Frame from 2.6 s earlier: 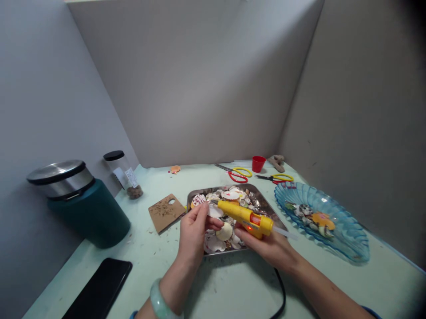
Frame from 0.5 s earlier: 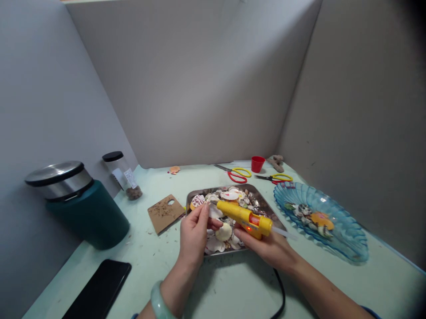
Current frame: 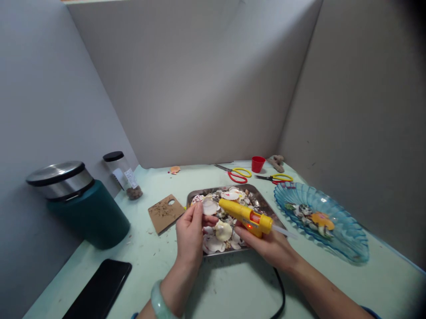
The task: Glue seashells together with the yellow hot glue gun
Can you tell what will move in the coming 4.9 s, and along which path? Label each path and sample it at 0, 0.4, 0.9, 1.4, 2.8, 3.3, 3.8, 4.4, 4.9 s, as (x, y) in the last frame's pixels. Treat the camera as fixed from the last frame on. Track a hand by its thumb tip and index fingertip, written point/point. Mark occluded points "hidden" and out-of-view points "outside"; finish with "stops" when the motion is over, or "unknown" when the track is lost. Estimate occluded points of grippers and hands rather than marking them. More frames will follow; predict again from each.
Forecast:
yellow hot glue gun: (247, 216) (247, 216) (246, 218) (245, 219) (257, 207) hidden hidden (260, 209) (258, 210)
white seashell piece: (210, 206) (211, 208) (214, 211) (213, 211) (229, 222) (232, 222) stops
left hand: (204, 202)/(209, 207) (206, 201)/(210, 207) (209, 203)/(214, 212) (209, 203)/(213, 213) (227, 212)/(229, 222) (234, 217)/(232, 223) (236, 218)/(232, 222) (234, 217)/(231, 218) (232, 216)/(231, 215)
right hand: (236, 227)/(231, 229) (236, 227)/(230, 227) (235, 230)/(228, 226) (235, 230)/(226, 225) (241, 215)/(240, 216) unknown

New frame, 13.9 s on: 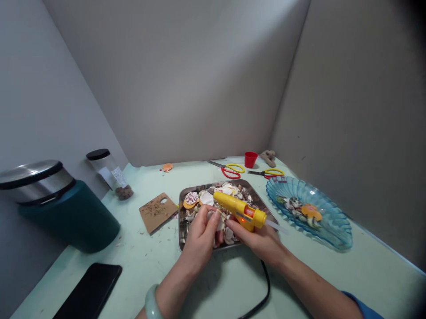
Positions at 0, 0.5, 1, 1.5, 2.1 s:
white seashell piece: (216, 220) (214, 219) (203, 211) stops
left hand: (221, 212)/(220, 219) (221, 209)/(217, 217) (210, 204)/(205, 204) (205, 203)/(199, 202) (205, 204)/(199, 204)

